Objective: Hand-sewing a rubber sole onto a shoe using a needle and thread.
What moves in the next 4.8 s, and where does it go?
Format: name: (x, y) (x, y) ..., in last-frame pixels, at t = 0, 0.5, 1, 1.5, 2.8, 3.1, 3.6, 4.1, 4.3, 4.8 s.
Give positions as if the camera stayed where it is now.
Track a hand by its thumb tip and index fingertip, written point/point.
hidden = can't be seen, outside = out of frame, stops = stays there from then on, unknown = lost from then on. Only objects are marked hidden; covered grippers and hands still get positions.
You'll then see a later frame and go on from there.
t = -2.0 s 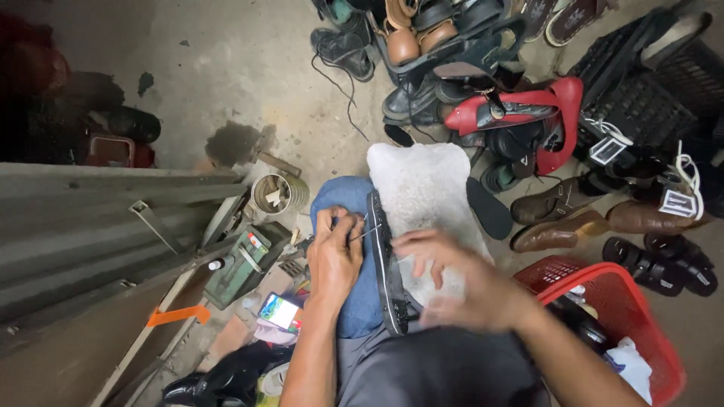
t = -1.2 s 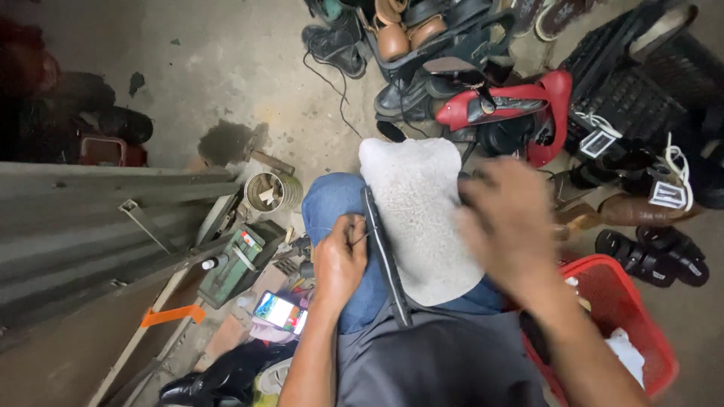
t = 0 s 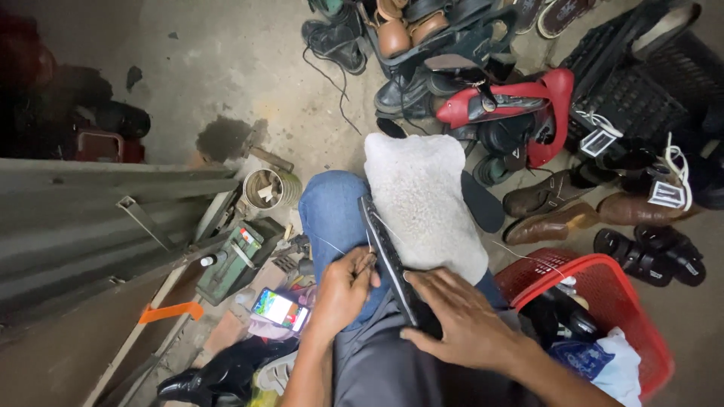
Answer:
black rubber sole with white stitching: (396, 269) (456, 222) (481, 214) (484, 214) (485, 222) (452, 268) (411, 300) (399, 298) (396, 288) (396, 267)
sewing awl with hooked needle: (368, 256) (410, 234) (369, 225) (394, 238) (397, 235) (391, 237) (385, 241) (376, 238) (375, 241) (370, 237)
white sewing thread: (334, 246) (348, 243) (382, 237) (344, 240) (344, 240) hidden hidden hidden hidden hidden
left hand: (365, 274)/(379, 258) (415, 242)/(423, 229) (362, 249)/(368, 230) (386, 263)/(395, 238) (384, 254)/(402, 240) (369, 254)/(393, 243) (370, 258)/(384, 240) (367, 250)/(376, 238) (366, 252)/(371, 244) (375, 243)/(365, 237)
right hand: (406, 331)/(408, 276) (463, 274)/(462, 268) (495, 225)/(491, 232) (501, 234)/(494, 223) (468, 251)/(480, 224) (443, 277)/(442, 258) (461, 275)/(439, 265) (433, 279)/(423, 276) (412, 249)/(403, 233) (409, 254)/(392, 221)

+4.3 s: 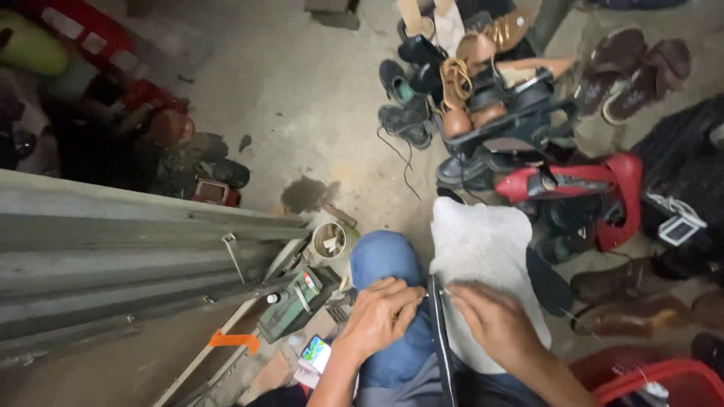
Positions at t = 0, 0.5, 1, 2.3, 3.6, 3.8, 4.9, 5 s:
black rubber sole with white stitching: (441, 341) (445, 324) (461, 339) (471, 327) (448, 345) (448, 345) (453, 331) (453, 329)
sewing awl with hooked needle: (424, 294) (420, 290) (378, 303) (419, 311) (279, 342) (304, 311) (413, 296) (412, 296)
white sewing thread: hidden hidden (403, 288) (424, 290) (391, 302) (390, 294) (376, 297) (375, 298)
left hand: (415, 303)/(420, 296) (424, 296)/(415, 290) (396, 306)/(366, 305) (414, 301)/(405, 313) (282, 343)/(280, 357) (311, 320)/(301, 314) (405, 309)/(414, 296) (404, 305)/(412, 293)
right hand: (459, 307)/(451, 290) (456, 313)/(441, 278) (482, 343)/(470, 324) (495, 377)/(490, 317) (560, 326)/(546, 304) (531, 298)/(541, 272) (492, 332)/(489, 341) (492, 352)/(479, 332)

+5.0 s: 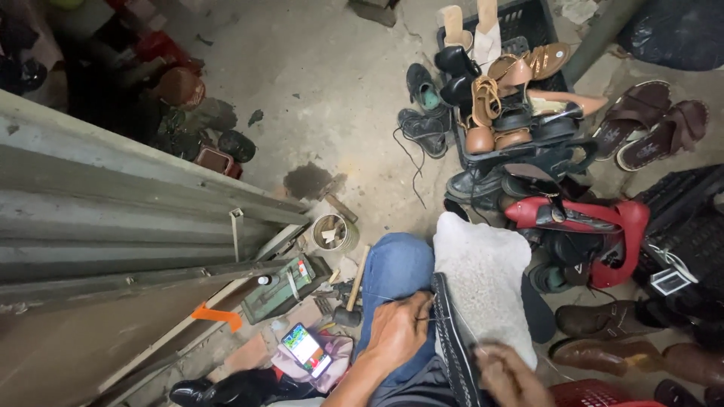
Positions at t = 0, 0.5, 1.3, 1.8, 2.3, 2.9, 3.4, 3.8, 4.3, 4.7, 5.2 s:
black rubber sole with white stitching: (452, 343) (512, 328) (554, 319) (551, 323) (553, 328) (500, 349) (475, 372) (467, 343) (452, 339) stops
sewing awl with hooked needle: (429, 303) (429, 287) (475, 302) (476, 300) (476, 301) (465, 297) (461, 309) (456, 306) (440, 302) stops
white sewing thread: (394, 298) (410, 294) (440, 285) (440, 285) (440, 285) (440, 285) (440, 285) (440, 285) (454, 303) (465, 317) (463, 312)
left hand: (419, 311)/(429, 300) (417, 301)/(422, 289) (457, 325)/(468, 305) (461, 318)/(477, 307) (457, 318)/(474, 309) (443, 312)/(468, 300) (455, 317)/(460, 308) (453, 309)/(450, 306) (437, 307)/(436, 305) stops
right hand: (490, 373)/(478, 351) (565, 359)/(567, 344) (587, 340)/(584, 337) (584, 340)/(586, 347) (584, 345)/(584, 352) (487, 364)/(507, 323) (505, 327)/(511, 300) (483, 334)/(485, 293) (480, 336)/(474, 284) (487, 337)/(477, 328) (472, 333)/(467, 313)

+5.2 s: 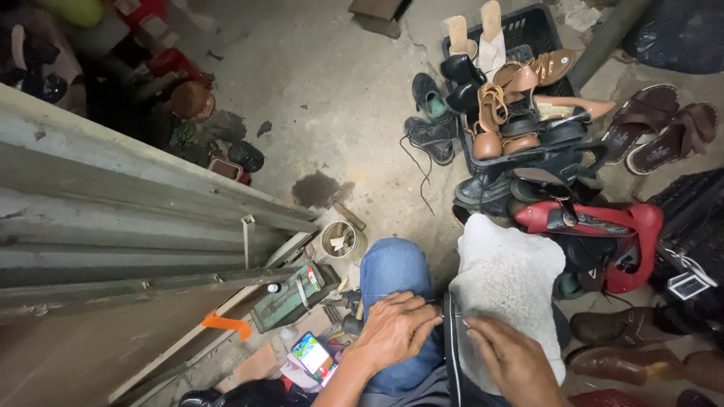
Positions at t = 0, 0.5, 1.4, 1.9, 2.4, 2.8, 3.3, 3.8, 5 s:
black rubber sole with white stitching: (452, 352) (456, 353) (460, 361) (455, 357) (448, 337) (438, 354) (462, 362) (482, 341) (444, 330)
sewing awl with hooked needle: (440, 317) (443, 318) (442, 306) (438, 309) (374, 311) (368, 307) (418, 314) (435, 312) (289, 318)
white sewing thread: (464, 322) (464, 322) hidden hidden (406, 307) (409, 297) (432, 296) (412, 293) (382, 293)
left hand: (433, 320)/(432, 318) (436, 322)/(435, 319) (440, 303)/(434, 315) (441, 317)/(430, 310) (386, 317)/(359, 311) (384, 306)/(382, 317) (429, 322)/(429, 302) (441, 314)/(427, 333) (298, 316)/(287, 308)
right hand: (475, 344)/(470, 323) (476, 338)/(473, 325) (473, 323)/(459, 288) (481, 346)/(449, 302) (463, 343)/(447, 308) (492, 375)/(495, 376) outside/(464, 342) (497, 376)/(499, 336) (582, 307)/(598, 300)

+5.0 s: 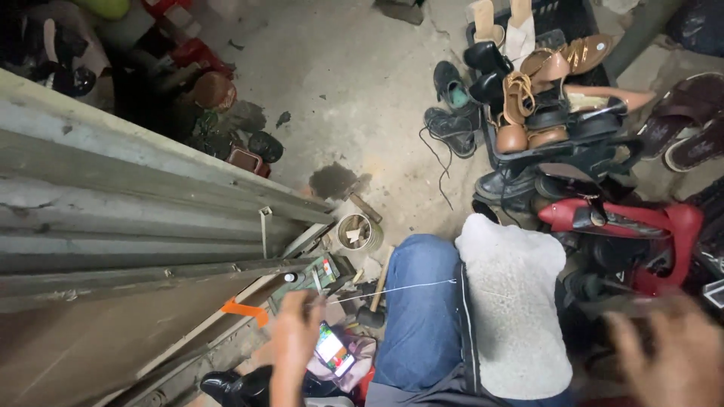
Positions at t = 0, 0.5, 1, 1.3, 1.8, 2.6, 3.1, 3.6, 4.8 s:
black rubber sole with white stitching: (466, 330) (466, 330) (466, 330) (466, 330) (494, 328) (563, 325) (575, 331) (574, 336) (472, 355)
sewing awl with hooked needle: (313, 305) (442, 301) (444, 303) (447, 299) (461, 308) (471, 284) (498, 303) (497, 303) (461, 297)
white sewing thread: (407, 287) (454, 283) (453, 283) (453, 283) (453, 283) (475, 287) (434, 286) stops
left hand: (322, 304)/(311, 296) (437, 296)/(440, 293) (438, 295)/(438, 291) (438, 289)/(439, 287) (451, 309)/(459, 303) (459, 299)/(470, 293) (481, 319)/(498, 311) (483, 317)/(501, 313) (457, 318)/(458, 310)
right hand: (621, 315)/(640, 309) (496, 325)/(497, 321) (490, 323)/(491, 326) (494, 377)/(477, 327) (508, 392)/(520, 349) (573, 365)/(576, 351) (580, 359)/(581, 351) (581, 369)/(584, 356) (579, 332)/(585, 308)

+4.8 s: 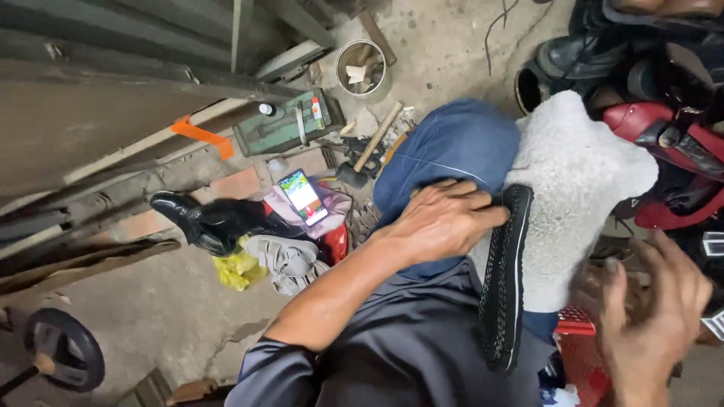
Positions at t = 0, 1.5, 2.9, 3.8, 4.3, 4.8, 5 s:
black rubber sole with white stitching: (505, 277) (499, 266) (528, 262) (580, 281) (516, 245) stops
sewing awl with hooked needle: (498, 205) (491, 209) (472, 236) (512, 223) (300, 189) (449, 186) (473, 199)
white sewing thread: (443, 166) (498, 226) (434, 180) (491, 209) (395, 185) (459, 184) (466, 185)
left hand: (483, 226)/(490, 219) (491, 211)/(478, 218) (481, 243)/(488, 238) (505, 216)/(509, 209) (287, 178)/(282, 197) (453, 196)/(456, 181) (471, 194)/(476, 189)
right hand: (614, 267)/(639, 246) (528, 247)/(538, 209) (518, 317)/(542, 264) (613, 328)/(594, 281) (609, 277)/(590, 257) (525, 220)/(546, 196) (525, 210)/(529, 213)

